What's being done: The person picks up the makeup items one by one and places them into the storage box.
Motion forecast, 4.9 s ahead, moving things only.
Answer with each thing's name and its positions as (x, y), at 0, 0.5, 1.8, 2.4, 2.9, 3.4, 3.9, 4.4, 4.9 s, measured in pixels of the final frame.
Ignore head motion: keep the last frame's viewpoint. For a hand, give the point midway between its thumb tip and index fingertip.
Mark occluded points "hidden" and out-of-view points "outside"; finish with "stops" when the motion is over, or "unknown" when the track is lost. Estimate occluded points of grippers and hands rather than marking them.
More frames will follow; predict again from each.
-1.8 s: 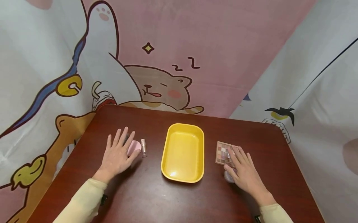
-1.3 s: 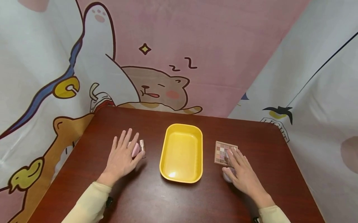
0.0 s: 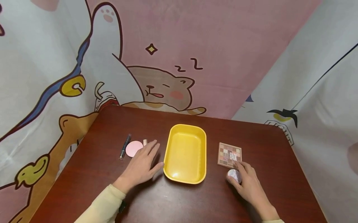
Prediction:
small round lilac powder jar: (233, 176) (233, 176) (234, 177) (234, 177) (233, 177) (232, 175) (227, 171) (222, 168) (218, 162)
left hand: (165, 154) (171, 160) (175, 166) (173, 165) (170, 162) stops
right hand: (236, 170) (235, 173) (237, 177) (237, 177) (237, 177) (235, 174) (229, 169) (225, 167) (221, 163)

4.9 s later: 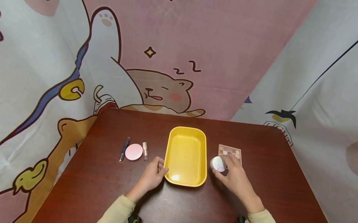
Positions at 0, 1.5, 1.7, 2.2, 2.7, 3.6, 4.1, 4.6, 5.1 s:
small round lilac powder jar: (218, 164) (203, 152) (201, 151) (196, 150) (191, 148) (186, 145) (184, 144) (181, 144) (181, 145)
right hand: (221, 165) (204, 153) (203, 152) (198, 150) (193, 148) (188, 145) (186, 144) stops

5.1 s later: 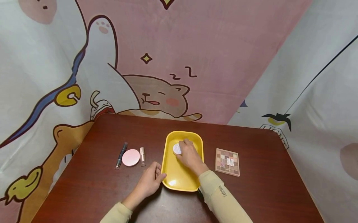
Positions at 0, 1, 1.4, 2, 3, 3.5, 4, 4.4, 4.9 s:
right hand: (181, 150) (184, 150) (184, 151) (188, 150) (206, 149) (214, 152) (220, 155) (225, 158) (226, 160)

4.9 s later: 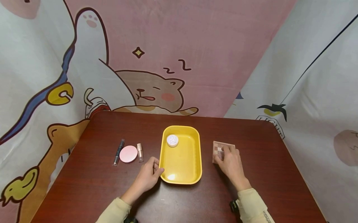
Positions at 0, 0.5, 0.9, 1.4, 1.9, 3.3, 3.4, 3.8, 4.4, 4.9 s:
square eyeshadow palette: (224, 154) (224, 154) (223, 153) (223, 153) (222, 153) (220, 149) (220, 149) (219, 148) (217, 146) (214, 145)

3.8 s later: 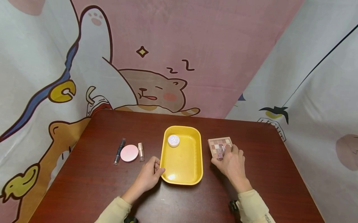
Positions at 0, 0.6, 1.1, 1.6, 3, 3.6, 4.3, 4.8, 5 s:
square eyeshadow palette: (221, 149) (219, 147) (217, 146) (214, 146) (205, 146) (199, 147) (192, 149) (189, 150) (188, 150)
right hand: (225, 153) (223, 152) (221, 151) (219, 151) (210, 152) (205, 152) (199, 153) (196, 155) (195, 155)

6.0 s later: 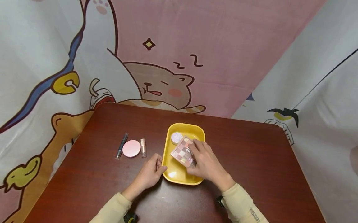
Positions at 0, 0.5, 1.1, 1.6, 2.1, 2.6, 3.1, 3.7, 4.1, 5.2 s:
square eyeshadow palette: (185, 152) (182, 153) (181, 155) (180, 157) stops
right hand: (192, 157) (190, 158) (187, 160) (186, 161) (185, 163) (184, 164) (185, 163) (184, 163) (185, 162) (202, 157)

